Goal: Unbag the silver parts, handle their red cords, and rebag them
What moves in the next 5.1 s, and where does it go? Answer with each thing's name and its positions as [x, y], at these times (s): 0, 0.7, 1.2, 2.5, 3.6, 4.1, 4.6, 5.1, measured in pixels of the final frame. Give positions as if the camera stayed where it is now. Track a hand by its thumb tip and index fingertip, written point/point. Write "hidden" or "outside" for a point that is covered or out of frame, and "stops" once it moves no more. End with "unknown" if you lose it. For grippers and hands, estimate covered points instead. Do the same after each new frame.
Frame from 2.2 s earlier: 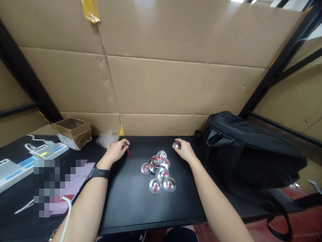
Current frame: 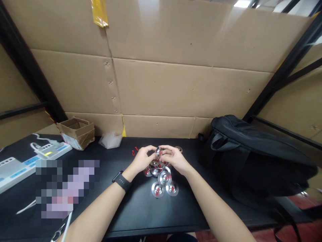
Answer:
silver metal disc: [158, 153] [172, 146] [178, 150] hidden hidden hidden hidden hidden
silver metal disc: hidden hidden hidden [167, 151] [178, 148] [178, 150] [178, 150] hidden
silver metal disc: hidden hidden hidden hidden hidden [157, 157] [161, 155] [178, 147]
short red cord: [157, 155] [139, 146] [137, 149] hidden hidden hidden hidden hidden
short red cord: hidden hidden hidden hidden hidden [157, 153] [156, 154] [139, 148]
left hand: [158, 153]/[160, 152] [136, 145]/[136, 146] [135, 146]/[137, 146] [154, 150]/[156, 150] [153, 158]/[157, 157] [154, 150]/[154, 144] [157, 155]/[158, 157] [135, 147]/[136, 149]
right hand: [160, 158]/[159, 148] [169, 151]/[171, 143] [176, 153]/[176, 146] [160, 155]/[164, 148] [176, 150]/[174, 146] [156, 161]/[157, 155] [157, 162]/[156, 149] [177, 151]/[176, 143]

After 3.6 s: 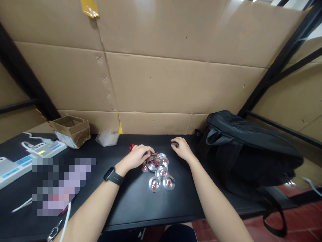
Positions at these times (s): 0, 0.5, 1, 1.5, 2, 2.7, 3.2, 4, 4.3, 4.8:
silver metal disc: hidden [154, 153] [158, 151] [175, 143] [175, 145] [175, 144] [175, 144] [175, 144] hidden hidden
silver metal disc: hidden hidden hidden hidden hidden [158, 151] [160, 150] [160, 152] [166, 143] [175, 144]
short red cord: hidden [154, 149] [153, 150] [136, 145] hidden hidden hidden hidden hidden hidden
short red cord: hidden hidden hidden hidden [153, 161] [155, 151] [159, 151] [156, 151] [145, 144] [134, 147]
left hand: [150, 154]/[154, 153] [151, 146]/[151, 141] [154, 152]/[155, 153] [133, 144]/[133, 146] [155, 164]/[157, 162] [155, 148]/[155, 149] [156, 147]/[158, 147] [159, 154]/[160, 152] [141, 143]/[144, 144] [131, 144]/[136, 146]
right hand: [173, 146]/[171, 142] [153, 157]/[154, 151] [154, 158]/[153, 146] [174, 147]/[173, 140] [175, 147]/[173, 144] [156, 160]/[155, 147] [157, 156]/[155, 144] [157, 159]/[154, 146] [163, 148]/[163, 139] [173, 148]/[174, 143]

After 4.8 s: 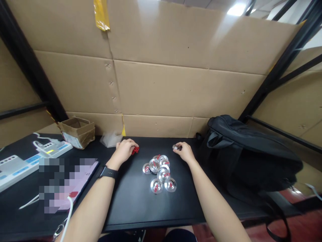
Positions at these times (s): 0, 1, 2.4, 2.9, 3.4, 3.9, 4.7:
silver metal disc: hidden [158, 158] [168, 145] [177, 147] stops
short red cord: hidden [157, 156] [147, 148] [137, 148] hidden hidden hidden
left hand: [134, 146]/[139, 147] [156, 155]/[158, 156] [143, 150]/[144, 150] [137, 150]/[139, 149] [156, 166]/[158, 168] [156, 156]/[157, 155] [158, 154]/[159, 152]
right hand: [175, 150]/[175, 146] [155, 162]/[156, 156] [166, 150]/[166, 142] [176, 150]/[175, 147] [175, 148]/[173, 146] [155, 166]/[156, 159] [160, 159]/[158, 148]

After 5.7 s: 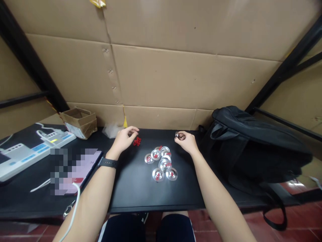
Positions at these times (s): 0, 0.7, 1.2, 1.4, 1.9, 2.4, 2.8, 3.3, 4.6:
silver metal disc: [155, 155] [155, 155] [155, 155] [155, 155] [155, 155] [155, 155] [156, 155] [160, 149] [169, 137]
short red cord: [155, 155] [155, 155] [155, 155] [155, 155] [155, 155] [155, 155] [156, 155] [160, 147] [147, 138]
left hand: [138, 133]/[139, 132] [144, 230]/[149, 233] unknown
right hand: [177, 139]/[177, 135] [179, 140]/[181, 137] [177, 143]/[177, 138] [178, 143]/[177, 137] [178, 142]/[178, 136] [178, 143]/[177, 138] [178, 142]/[176, 138] [166, 148]/[163, 139] [166, 142]/[168, 134]

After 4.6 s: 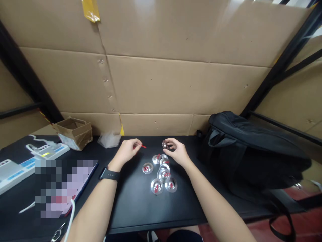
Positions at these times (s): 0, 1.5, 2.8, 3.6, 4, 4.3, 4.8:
silver metal disc: [157, 159] [156, 158] [164, 148] [177, 146] [176, 145] hidden hidden
silver metal disc: [165, 163] [165, 163] [165, 163] [165, 163] [165, 162] [163, 159] [162, 152]
short red cord: [157, 158] hidden [151, 146] [133, 147] hidden hidden hidden
short red cord: hidden hidden hidden [167, 163] [167, 162] [164, 158] [161, 152]
left hand: [141, 145]/[142, 146] [157, 155]/[157, 156] [148, 143]/[150, 145] [132, 146]/[133, 145] [137, 144]/[139, 143] [146, 148]/[149, 148] [158, 151]/[159, 151]
right hand: [164, 150]/[165, 141] [166, 151]/[163, 147] [162, 154]/[161, 144] [176, 149]/[175, 145] [170, 165]/[165, 162] [166, 155]/[165, 156] [158, 155]/[161, 150]

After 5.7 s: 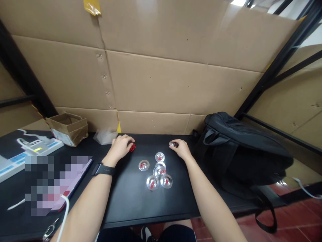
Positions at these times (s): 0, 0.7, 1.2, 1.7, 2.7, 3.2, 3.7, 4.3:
silver metal disc: [159, 157] [159, 155] [160, 148] [167, 143] [173, 144] stops
silver metal disc: [144, 165] [144, 165] [144, 165] [144, 165] [144, 165] [149, 157] [156, 146] [159, 149]
short red cord: [159, 158] [158, 152] [157, 148] [145, 142] hidden hidden hidden hidden
short red cord: [143, 165] [143, 165] [143, 165] [143, 165] [143, 165] [148, 153] [158, 144] [159, 150]
left hand: [133, 143]/[134, 142] [160, 156]/[159, 159] [156, 146]/[157, 148] [145, 140]/[145, 142] [143, 158]/[144, 156] [149, 154]/[149, 155] [150, 144]/[151, 141] [156, 149]/[160, 148]
right hand: [171, 146]/[171, 143] [170, 143]/[167, 141] [154, 154]/[154, 145] [163, 147]/[164, 135] [172, 146]/[171, 143] [154, 160]/[154, 150] [155, 152]/[156, 141] [156, 155]/[154, 143]

